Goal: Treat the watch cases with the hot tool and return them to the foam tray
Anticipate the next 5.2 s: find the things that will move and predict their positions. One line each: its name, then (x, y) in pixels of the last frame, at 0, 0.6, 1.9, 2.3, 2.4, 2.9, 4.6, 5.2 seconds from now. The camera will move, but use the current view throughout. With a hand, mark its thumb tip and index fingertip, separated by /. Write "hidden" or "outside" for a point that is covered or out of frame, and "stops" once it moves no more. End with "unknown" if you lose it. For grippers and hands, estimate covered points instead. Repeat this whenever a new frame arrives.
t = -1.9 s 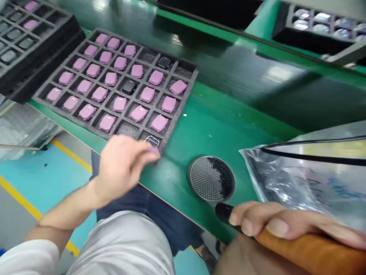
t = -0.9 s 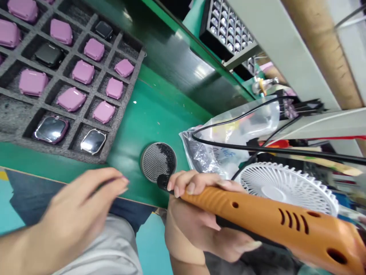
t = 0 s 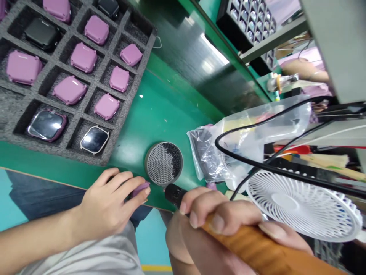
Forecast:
orange corded electric tool: (257, 248) (218, 235) (176, 209) (256, 228) (266, 229) (270, 225) hidden (214, 235)
left hand: (137, 197)/(150, 190) (138, 199)/(149, 191) (134, 200)/(148, 190) (141, 199)/(148, 189) (140, 201)/(148, 189) (141, 206)/(148, 191) (143, 201)/(149, 191) (143, 201)/(150, 190)
right hand: outside/(272, 232) (243, 265)/(236, 235) (196, 213)/(174, 230) (294, 266)/(248, 202) (319, 271)/(248, 201) (327, 272)/(242, 197) unknown

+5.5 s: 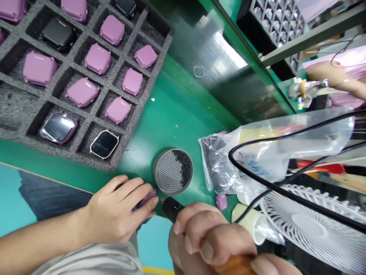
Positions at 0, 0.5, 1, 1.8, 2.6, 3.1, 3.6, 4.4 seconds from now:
orange corded electric tool: (229, 262) (217, 262) (232, 261) (262, 258) (239, 269) (225, 260) (228, 269) (271, 265)
left hand: (149, 210)/(157, 199) (149, 210)/(156, 199) (150, 210)/(156, 199) (140, 203)/(154, 199) (144, 202)/(157, 200) (145, 201)/(157, 199) (147, 202)/(156, 200) (139, 210)/(155, 199)
right hand: outside outside/(211, 264) unknown

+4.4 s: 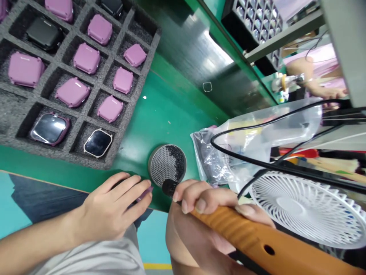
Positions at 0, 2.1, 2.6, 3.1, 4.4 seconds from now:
orange corded electric tool: (252, 238) hidden hidden outside (264, 271)
purple watch case: (144, 193) (21, 142) outside stops
purple watch case: hidden hidden outside (113, 200) (144, 192)
left hand: (136, 205)/(151, 194) (10, 149)/(16, 132) outside (100, 214)/(129, 205) (145, 200)/(153, 192)

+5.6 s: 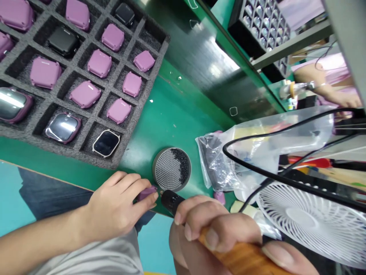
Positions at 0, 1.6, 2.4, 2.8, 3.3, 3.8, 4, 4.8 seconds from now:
orange corded electric tool: (237, 258) (200, 233) (265, 240) (256, 257) (233, 251) (214, 246) (219, 247) (254, 242)
left hand: (147, 201)/(156, 194) (146, 200)/(156, 193) (149, 211)/(154, 194) (150, 209)/(155, 196) (151, 207)/(156, 194) (150, 205)/(155, 194) (151, 205)/(155, 194) (140, 205)/(153, 197)
right hand: outside/(226, 250) (232, 250)/(186, 240) outside/(258, 218) (290, 273)/(292, 254) outside/(257, 257) (238, 266)/(200, 245) (234, 265)/(188, 243) (280, 265)/(258, 222)

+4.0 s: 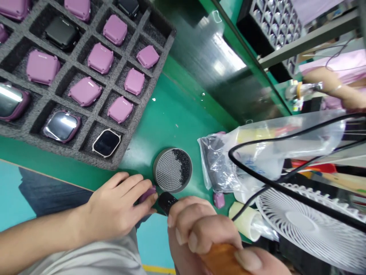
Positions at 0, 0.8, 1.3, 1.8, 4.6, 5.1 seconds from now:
orange corded electric tool: (223, 258) (261, 256) (257, 256) (238, 265) (245, 247) (246, 252)
left hand: (151, 206)/(156, 195) (140, 206)/(153, 198) (144, 202)/(156, 197) (141, 204)/(157, 197) (144, 209)/(155, 196) (149, 209)/(156, 198)
right hand: outside/(191, 253) outside/(267, 236) outside/(274, 245) outside/(232, 264) (269, 256)/(256, 234) outside/(271, 252)

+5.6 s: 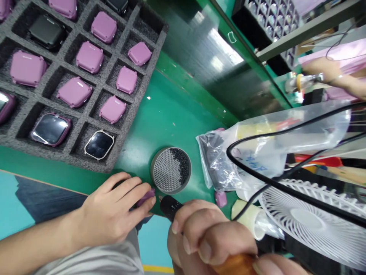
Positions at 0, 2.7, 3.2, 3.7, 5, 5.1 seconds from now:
orange corded electric tool: (229, 262) hidden outside outside outside hidden

